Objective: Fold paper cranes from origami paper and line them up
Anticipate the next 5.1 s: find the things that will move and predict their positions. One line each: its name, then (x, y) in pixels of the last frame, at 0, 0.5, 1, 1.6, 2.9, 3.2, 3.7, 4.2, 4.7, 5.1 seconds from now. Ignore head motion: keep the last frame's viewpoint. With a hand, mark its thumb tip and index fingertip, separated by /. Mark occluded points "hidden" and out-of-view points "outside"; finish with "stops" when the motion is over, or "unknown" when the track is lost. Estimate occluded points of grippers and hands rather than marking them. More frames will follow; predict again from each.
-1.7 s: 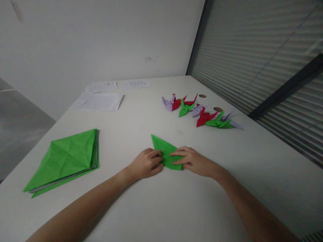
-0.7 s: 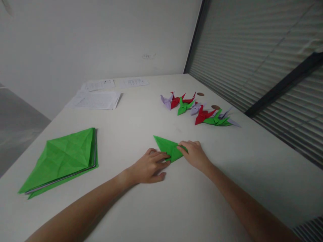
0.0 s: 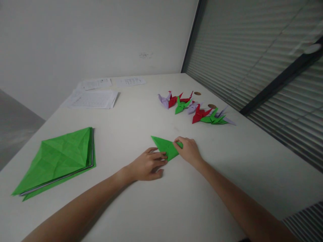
left hand: (162, 172)/(169, 165) (157, 162)/(170, 158) (160, 164)/(171, 163) (164, 167)/(171, 163) (170, 161)/(174, 156) (171, 164)/(177, 156) stops
right hand: (175, 142)/(174, 144) (174, 143)/(174, 143) (174, 142)/(174, 143) (174, 142)/(174, 143) (174, 142)/(175, 143) (174, 142)/(175, 143) (175, 142)/(175, 143) (176, 153)/(176, 137) (190, 146)/(190, 132) (181, 147)/(182, 134)

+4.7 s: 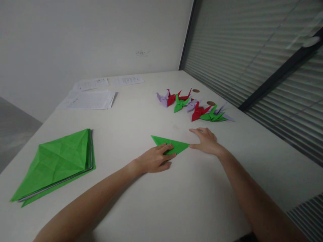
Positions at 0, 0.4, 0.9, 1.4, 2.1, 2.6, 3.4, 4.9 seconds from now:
green origami paper: (171, 146) (171, 145) (171, 146) (171, 146) (171, 146) (171, 148) (163, 137) (174, 164)
left hand: (170, 164)/(176, 156) (171, 165)/(176, 156) (170, 165)/(176, 156) (170, 165)/(176, 156) (170, 165)/(177, 157) (172, 164)/(177, 152) (163, 140)/(158, 128) (170, 146)/(174, 148)
right hand: (190, 144)/(189, 130) (181, 145)/(182, 132) (191, 136)/(191, 127) (193, 137)/(192, 127) (178, 144)/(176, 133) (177, 145)/(173, 141) (176, 144)/(175, 145) (176, 148)/(174, 152)

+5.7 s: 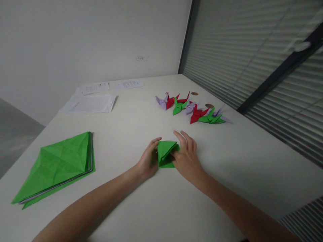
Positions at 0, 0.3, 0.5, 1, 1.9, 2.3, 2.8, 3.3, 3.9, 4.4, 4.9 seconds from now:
green origami paper: (167, 154) (162, 147) (169, 157) (169, 160) (164, 159) (165, 157) (165, 160) (167, 155) (165, 150) (163, 154) (162, 152)
left hand: (160, 141)/(162, 139) (156, 137)/(158, 136) (161, 143)/(163, 138) (158, 138)/(163, 142) (162, 141)/(161, 148) (161, 142)/(161, 150) (164, 146)/(164, 152) (166, 154)/(166, 154) (157, 156)/(160, 154) (163, 157)/(164, 142) (168, 165)/(162, 140)
right hand: (171, 152)/(169, 152) (173, 153)/(163, 149) (167, 159)/(158, 152) (164, 163)/(161, 156) (170, 146)/(172, 152) (172, 144)/(174, 153) (169, 149)/(169, 156) (170, 148)/(170, 155) (177, 154)/(167, 154) (177, 157)/(166, 156) (174, 155)/(167, 155)

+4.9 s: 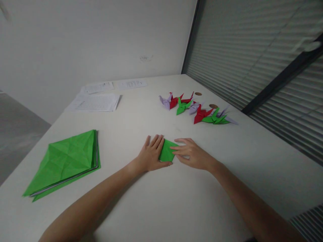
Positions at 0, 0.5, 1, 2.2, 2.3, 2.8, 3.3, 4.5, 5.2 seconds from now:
green origami paper: (166, 151) (169, 138) (169, 138) (172, 149) (171, 149) (167, 150) (164, 147) (172, 150) (167, 158)
left hand: (172, 164)/(166, 139) (169, 161)/(169, 149) (169, 159)/(169, 149) (169, 157)/(168, 145) (168, 157)/(168, 145) (167, 155)/(168, 150) (170, 161)/(172, 153) (168, 147)/(165, 146) (168, 143)/(165, 148)
right hand: (178, 155)/(171, 154) (171, 161)/(168, 148) (181, 151)/(181, 151) (176, 150)/(175, 142) (178, 149)/(175, 143) (177, 150)/(173, 147) (177, 157)/(171, 155) (179, 141)/(178, 141) (173, 148)/(179, 154)

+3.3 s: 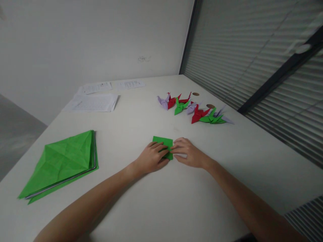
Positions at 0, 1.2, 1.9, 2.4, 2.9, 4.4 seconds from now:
green origami paper: (163, 147) (170, 150) (166, 158) (168, 155) (178, 160) (165, 153)
left hand: (169, 160)/(170, 153) (166, 147)/(163, 146) (166, 143)/(163, 147) (164, 142)/(161, 147) (166, 146)/(166, 151) (158, 137)/(155, 141)
right hand: (175, 156)/(169, 155) (177, 141)/(176, 141) (171, 147)/(177, 154) (177, 142)/(177, 147) stops

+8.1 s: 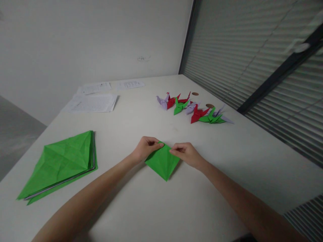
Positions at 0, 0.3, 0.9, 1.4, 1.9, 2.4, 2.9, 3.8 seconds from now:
green origami paper: (163, 160) (166, 154) (168, 142) (168, 141) (167, 146) stops
left hand: (165, 145)/(162, 149) (165, 153)/(163, 149) (170, 155)/(167, 149) (164, 150)/(151, 129) (164, 157)/(164, 156) (157, 157)/(163, 152) (158, 159)/(159, 160) (159, 162)/(165, 160)
right hand: (170, 150)/(171, 154) (171, 147)/(173, 149) (177, 139)/(177, 141) (176, 140)/(177, 135) (174, 152)/(173, 150) (177, 160)/(173, 156) (177, 160)/(173, 156) (177, 144)/(175, 148)

